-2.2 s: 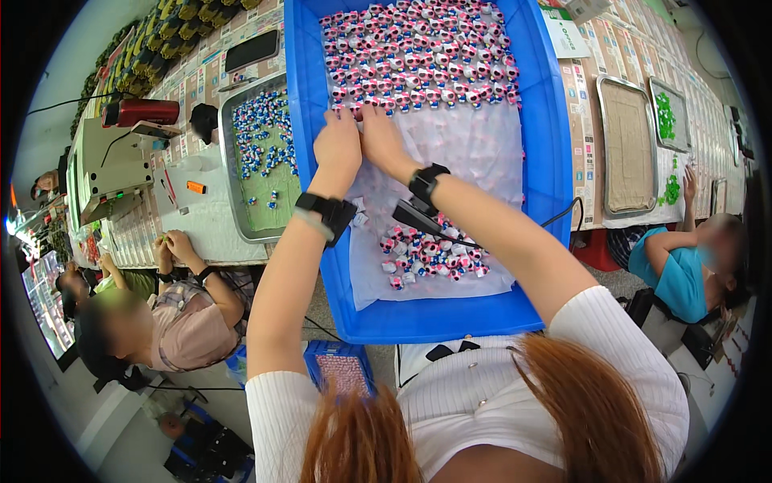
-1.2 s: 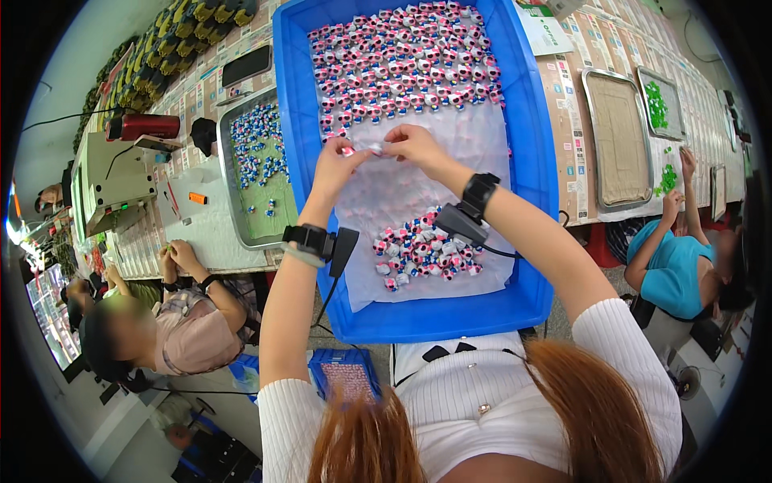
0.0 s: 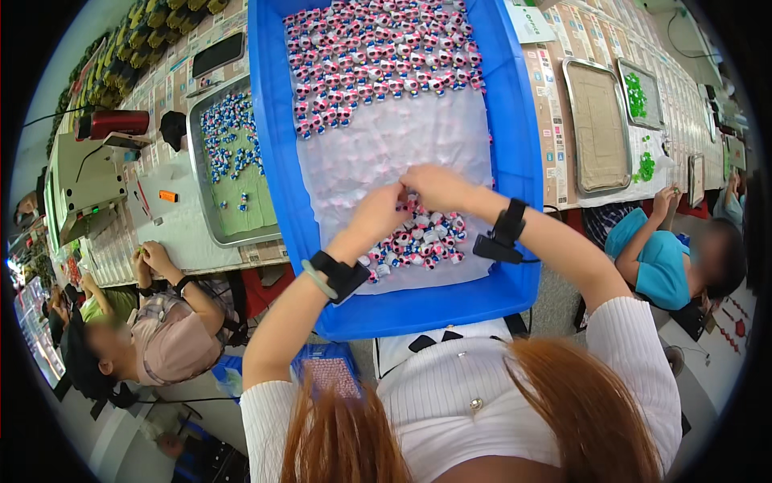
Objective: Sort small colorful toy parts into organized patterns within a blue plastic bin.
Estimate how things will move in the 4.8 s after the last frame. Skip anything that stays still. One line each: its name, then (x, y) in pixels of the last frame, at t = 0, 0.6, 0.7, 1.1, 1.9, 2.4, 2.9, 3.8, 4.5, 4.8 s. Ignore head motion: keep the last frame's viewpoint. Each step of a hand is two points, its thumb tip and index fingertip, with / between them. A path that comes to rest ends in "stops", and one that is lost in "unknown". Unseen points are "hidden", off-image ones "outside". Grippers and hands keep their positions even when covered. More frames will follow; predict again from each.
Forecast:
pink, white and blue toy figure: (399, 203) (357, 111) (359, 109) (362, 112) (362, 112) (362, 112) (362, 112) (362, 112) hidden hidden
pink, white and blue toy figure: (410, 196) (385, 108) (379, 106) (376, 109) (376, 109) (376, 109) (376, 109) (376, 109) hidden hidden
pink, white and blue toy figure: hidden hidden hidden (390, 217) (405, 104) (409, 105) (409, 105) (409, 105) hidden hidden
pink, white and blue toy figure: hidden hidden hidden hidden hidden (430, 203) (422, 117) (424, 103) hidden hidden
pink, white and blue toy figure: hidden hidden hidden hidden hidden (465, 202) (456, 184) (440, 101) hidden hidden
left hand: (400, 207)/(398, 196) (365, 122)/(355, 104) (364, 119)/(356, 102) (382, 231)/(382, 218) (393, 114)/(395, 97) (433, 206)/(427, 193) (427, 128)/(425, 106) (438, 182)/(440, 173) (456, 113)/(454, 95) (446, 104)/(446, 85)
right hand: (414, 191)/(407, 182) (383, 117)/(389, 108) (376, 110)/(384, 102) (399, 217)/(393, 207) (411, 110)/(408, 98) (477, 199)/(471, 190) (460, 192)/(456, 175) (465, 174)/(460, 166) (468, 112)/(475, 99) (459, 105)/(470, 90)

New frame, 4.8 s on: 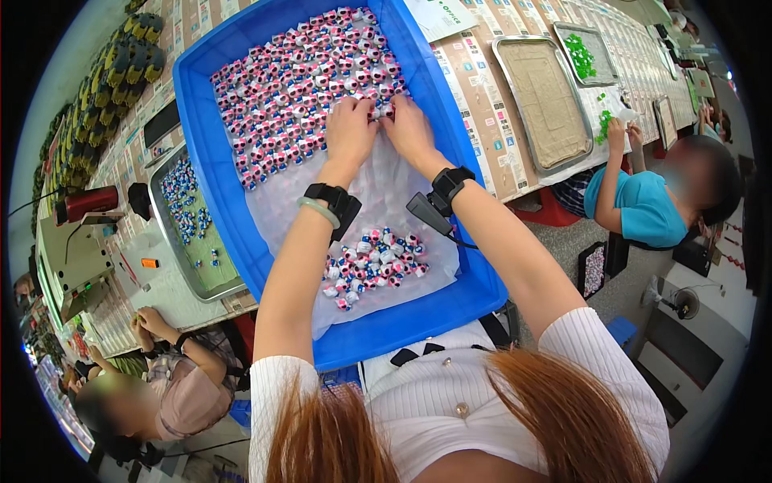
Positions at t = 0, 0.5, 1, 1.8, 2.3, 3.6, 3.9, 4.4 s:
pink, white and blue toy figure: hidden hidden (382, 177) (401, 108) (401, 108) hidden hidden hidden
pink, white and blue toy figure: hidden hidden hidden hidden (300, 230) (255, 198) stops
pink, white and blue toy figure: hidden hidden hidden (360, 246) (336, 214) (264, 191) stops
pink, white and blue toy figure: hidden hidden hidden hidden hidden hidden (279, 203) (277, 183)
pink, white and blue toy figure: hidden hidden hidden hidden hidden (324, 259) (311, 191) (290, 178)
left hand: (375, 123)/(370, 105) (369, 131)/(370, 117) (308, 195)/(309, 185) (352, 252)/(354, 240) (313, 230)/(310, 219) (323, 262)/(315, 255) (286, 208)/(279, 201) (327, 260)/(322, 251)
right hand: (388, 120)/(396, 102) (388, 144)/(386, 131) (384, 187)/(378, 174) (375, 236)/(365, 229) (340, 214)/(336, 211) (331, 261)/(325, 252) (312, 200)/(311, 189) (346, 246)/(338, 244)

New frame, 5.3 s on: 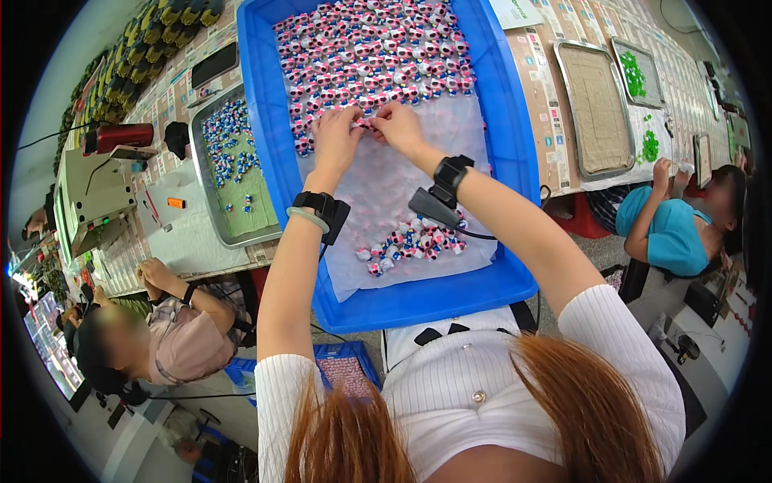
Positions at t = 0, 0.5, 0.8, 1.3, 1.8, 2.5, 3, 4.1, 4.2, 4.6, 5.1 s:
pink, white and blue toy figure: hidden hidden (406, 195) (381, 119) (384, 119) (384, 119) hidden hidden hidden hidden hidden
pink, white and blue toy figure: hidden hidden (424, 196) (397, 114) (399, 116) (399, 116) hidden hidden hidden hidden hidden
pink, white and blue toy figure: hidden hidden hidden hidden (393, 215) (413, 117) stops
pink, white and blue toy figure: hidden hidden hidden hidden (405, 200) (427, 109) stops
pink, white and blue toy figure: hidden hidden hidden hidden hidden hidden (436, 171) (441, 105) stops
pink, white and blue toy figure: hidden hidden hidden hidden hidden hidden (458, 166) (453, 101) stops
pink, white and blue toy figure: hidden hidden hidden hidden hidden hidden hidden (459, 207) (464, 177) (467, 91) (468, 103)
left hand: (359, 129)/(357, 112) (427, 231)/(426, 214) (413, 203)/(410, 189) (381, 132)/(379, 117) (404, 220)/(393, 208) (424, 184)/(425, 174) (439, 180)/(436, 169) (389, 180)/(386, 170) (386, 185)/(384, 176) (375, 200)/(373, 190) (395, 238)/(401, 231)
right hand: (370, 119)/(377, 119) (438, 209)/(431, 200) (431, 198)/(423, 190) (400, 126)/(399, 118) (413, 213)/(406, 198) (449, 178)/(445, 167) (457, 173)/(459, 162) (463, 210)/(460, 203) (464, 182)/(463, 176) (470, 99)/(472, 91) (432, 229)/(427, 219)

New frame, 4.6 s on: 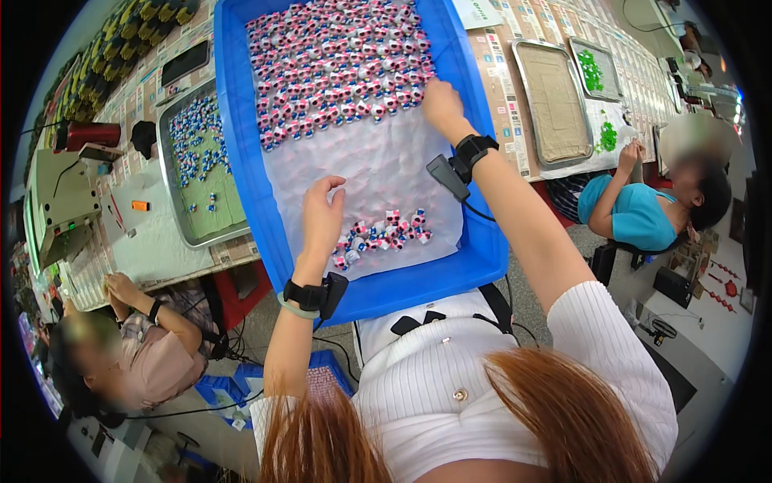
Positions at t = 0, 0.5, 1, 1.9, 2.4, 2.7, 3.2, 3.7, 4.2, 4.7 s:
pink, white and blue toy figure: hidden hidden (300, 177) (271, 157) stops
pink, white and blue toy figure: hidden hidden (344, 156) (284, 150) stops
pink, white and blue toy figure: hidden hidden hidden (335, 242) (312, 140) stops
pink, white and blue toy figure: hidden hidden hidden hidden hidden hidden (343, 208) (322, 135) stops
pink, white and blue toy figure: hidden hidden hidden hidden hidden hidden (368, 208) (341, 131) stops
left hand: (340, 192)/(338, 183) (361, 231)/(366, 226) (303, 185)/(302, 176) (327, 253)/(324, 244) (300, 151)/(300, 138) (335, 202)/(333, 190) (353, 219)/(352, 202) (327, 142)/(321, 129) (386, 231)/(383, 214) (386, 225)/(378, 209)
right hand: (431, 95)/(433, 87) (397, 221)/(391, 212) (343, 167)/(342, 159) (345, 243)/(340, 233) (312, 148)/(317, 138) (353, 189)/(348, 180) (375, 219)/(370, 211) (339, 139)/(344, 127) (394, 205)/(393, 193) (397, 206)/(396, 195)

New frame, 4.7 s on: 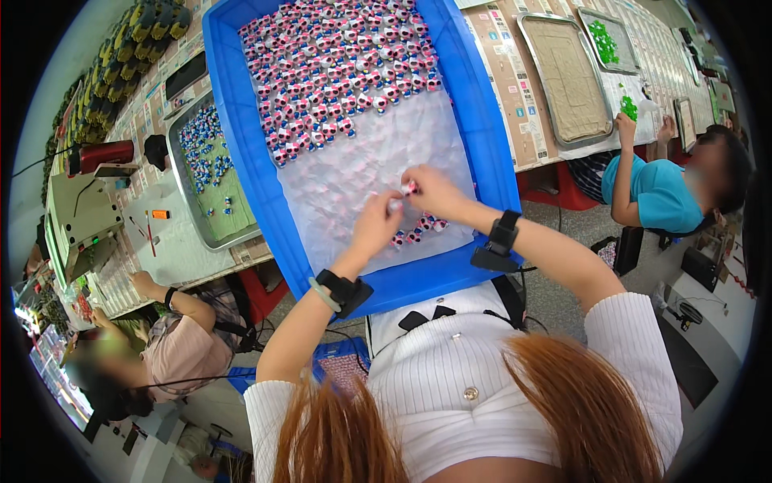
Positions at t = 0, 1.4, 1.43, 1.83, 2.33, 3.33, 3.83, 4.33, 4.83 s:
pink, white and blue toy figure: (394, 205) (357, 121) (357, 121) (357, 121) (357, 121) hidden hidden hidden hidden
pink, white and blue toy figure: (410, 188) (371, 117) (371, 117) (371, 117) (371, 117) hidden hidden hidden hidden
pink, white and blue toy figure: hidden (383, 137) (379, 130) (384, 113) (382, 112) (382, 112) (382, 112) (382, 112) hidden
pink, white and blue toy figure: hidden (417, 131) (413, 125) (396, 109) (396, 111) (396, 111) (396, 111) (396, 111) hidden
pink, white and blue toy figure: hidden hidden hidden hidden (418, 220) (424, 96) (425, 102) (425, 102) hidden
pink, white and blue toy figure: hidden (438, 224) (438, 224) (438, 224) (438, 224) (438, 224) (432, 222) (438, 88) (439, 100)
left hand: (401, 215)/(392, 198) (391, 154)/(387, 137) (390, 146)/(387, 128) (384, 126)/(389, 105) (413, 230)/(410, 213) (409, 110)/(409, 94) (359, 147)/(357, 138) (310, 178)/(311, 172) (369, 250)/(360, 232)
right hand: (410, 195)/(409, 184) (411, 146)/(410, 136) (408, 136)/(408, 128) (402, 120)/(401, 107) (429, 218)/(422, 206) (421, 99)/(429, 96) (440, 226)/(432, 215) (438, 104)/(442, 95) (403, 224)/(391, 212)

